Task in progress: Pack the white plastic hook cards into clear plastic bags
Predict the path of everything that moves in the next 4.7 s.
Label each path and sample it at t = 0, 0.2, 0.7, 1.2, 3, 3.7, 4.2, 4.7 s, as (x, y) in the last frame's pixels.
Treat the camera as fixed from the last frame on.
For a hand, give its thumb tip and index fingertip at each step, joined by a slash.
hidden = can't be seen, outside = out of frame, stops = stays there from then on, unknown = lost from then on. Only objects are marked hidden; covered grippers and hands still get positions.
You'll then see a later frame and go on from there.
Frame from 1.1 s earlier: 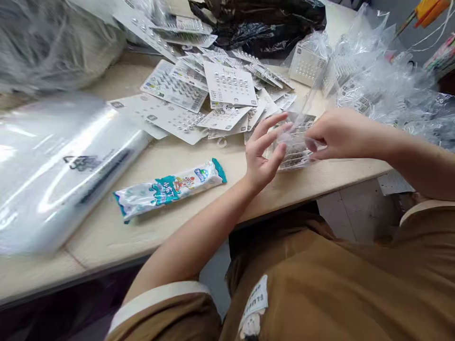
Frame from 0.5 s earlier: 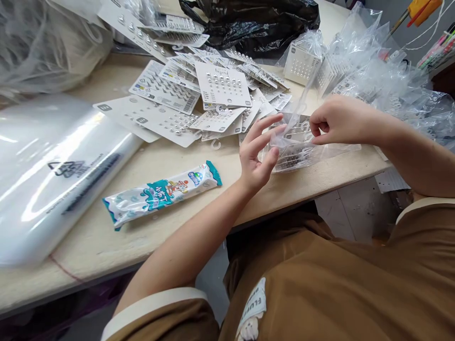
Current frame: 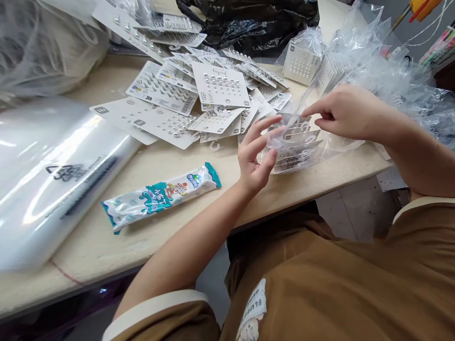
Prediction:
clear bag of white hook cards: (295, 145) (296, 146) (295, 146) (295, 145) (300, 148) (307, 144) (305, 136) (301, 137)
left hand: (277, 154)/(289, 129) (277, 153)/(289, 130) (275, 152)/(291, 131) (277, 136)/(273, 128) (275, 138)/(276, 137) (306, 160)/(300, 143) (294, 156)/(288, 150) (302, 177)/(291, 177)
right hand: (310, 123)/(302, 121) (310, 121)/(300, 119) (301, 119)/(295, 119) (311, 115)/(300, 119) (291, 131)/(292, 136) (296, 131)/(290, 131) (306, 138)/(295, 125) unknown

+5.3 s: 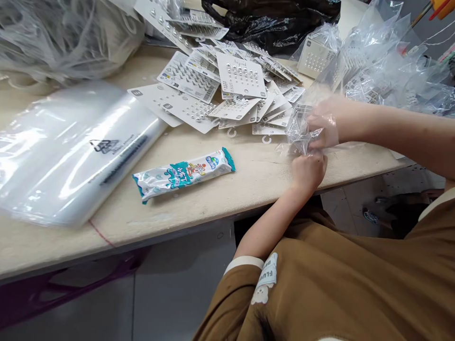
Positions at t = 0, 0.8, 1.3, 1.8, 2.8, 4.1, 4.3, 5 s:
clear bag of white hook cards: (307, 130) (300, 136) (300, 134) (303, 134) (302, 137) (302, 140) stops
left hand: (320, 155)/(316, 161) (325, 158)/(314, 163) (309, 154)/(289, 124) (304, 157)/(287, 130) (278, 153)/(287, 131) (282, 157)/(287, 130) (281, 156)/(285, 130) (280, 157)/(280, 127)
right hand: (311, 143)/(317, 135) (305, 143)/(297, 137) (305, 147)/(286, 138) unknown

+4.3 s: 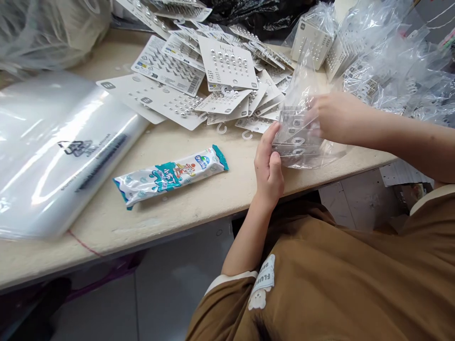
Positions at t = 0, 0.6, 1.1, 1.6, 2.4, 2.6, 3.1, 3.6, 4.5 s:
clear bag of white hook cards: (299, 136) (297, 135) (302, 135) (299, 134) (302, 140) (301, 138) (301, 144) (312, 155) (301, 151)
left hand: (277, 153)/(281, 125) (276, 154)/(275, 122) (277, 153)/(281, 126) (277, 151)/(281, 130) (292, 160)/(290, 146) (291, 153)/(290, 144) (298, 181)/(289, 137) (296, 177)/(301, 162) (297, 173)/(283, 141)
right hand: (311, 130)/(310, 129) (304, 121)/(301, 126) (315, 114)/(309, 115) (316, 124)/(318, 127) (311, 125)/(309, 127) (315, 121)/(312, 124) unknown

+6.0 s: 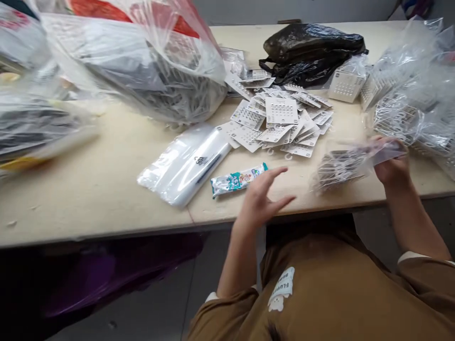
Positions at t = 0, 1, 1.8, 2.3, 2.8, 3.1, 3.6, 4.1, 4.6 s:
clear bag of white hook cards: (346, 165) (358, 138) (359, 140) (358, 139) (358, 139) (357, 139) (356, 141) (356, 138) (363, 143)
stack of empty clear plastic bags: (185, 164) (185, 164) (186, 156) (170, 161) (135, 161) (137, 170) stops
teal and white snack packet: (238, 180) (234, 181) (218, 196) (218, 196) (218, 196) (222, 192) (177, 181) (181, 185) (181, 185)
left hand: (295, 196)/(287, 169) (221, 187)/(221, 175) (211, 169)/(201, 161) (187, 171)/(189, 161) (182, 170)/(158, 164) (226, 199)/(221, 184) (188, 183)/(176, 178) (289, 173)/(287, 174) (341, 144)/(335, 145)
right hand: (374, 151)/(377, 149) (390, 123)/(396, 127) (390, 127)/(397, 131) (389, 129)/(396, 132) unknown

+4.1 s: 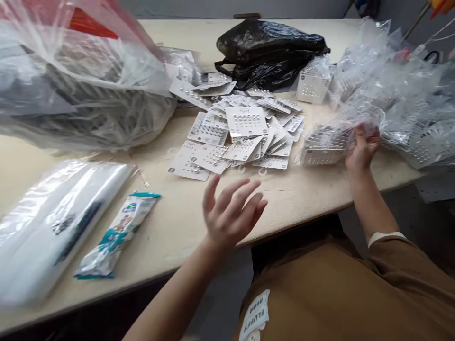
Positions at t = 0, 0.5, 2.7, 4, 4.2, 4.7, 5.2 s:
clear bag of white hook cards: (331, 143) (338, 153) (337, 188) (338, 189) (338, 188) (338, 184) (348, 183)
left hand: (266, 197)/(264, 198) (316, 157)/(311, 158) (323, 230)/(327, 232) (328, 219)/(332, 220) (329, 216)/(333, 218) (327, 211)/(336, 216) (332, 203)/(340, 207)
right hand: (358, 126)/(364, 126) (364, 155)/(379, 115) unknown

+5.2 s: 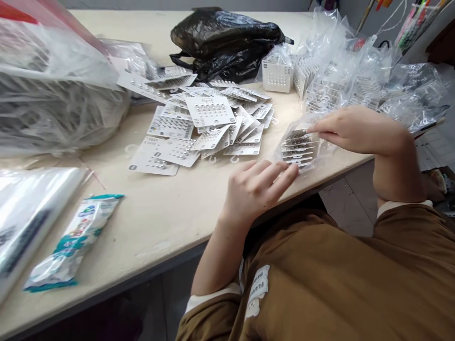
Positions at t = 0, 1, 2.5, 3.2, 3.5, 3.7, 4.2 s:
clear bag of white hook cards: (300, 150) (289, 164) (291, 166) (317, 165) (308, 167) (312, 182) (313, 174)
white hook card with studs: (210, 111) (175, 94) (265, 99) (310, 85) (395, 187) (340, 177) (325, 170)
left hand: (290, 170)/(296, 172) (298, 202)/(296, 198) (308, 216)/(294, 199) (302, 144)/(304, 136) (299, 130)/(302, 133) (304, 157)/(312, 158) (328, 190)/(331, 190)

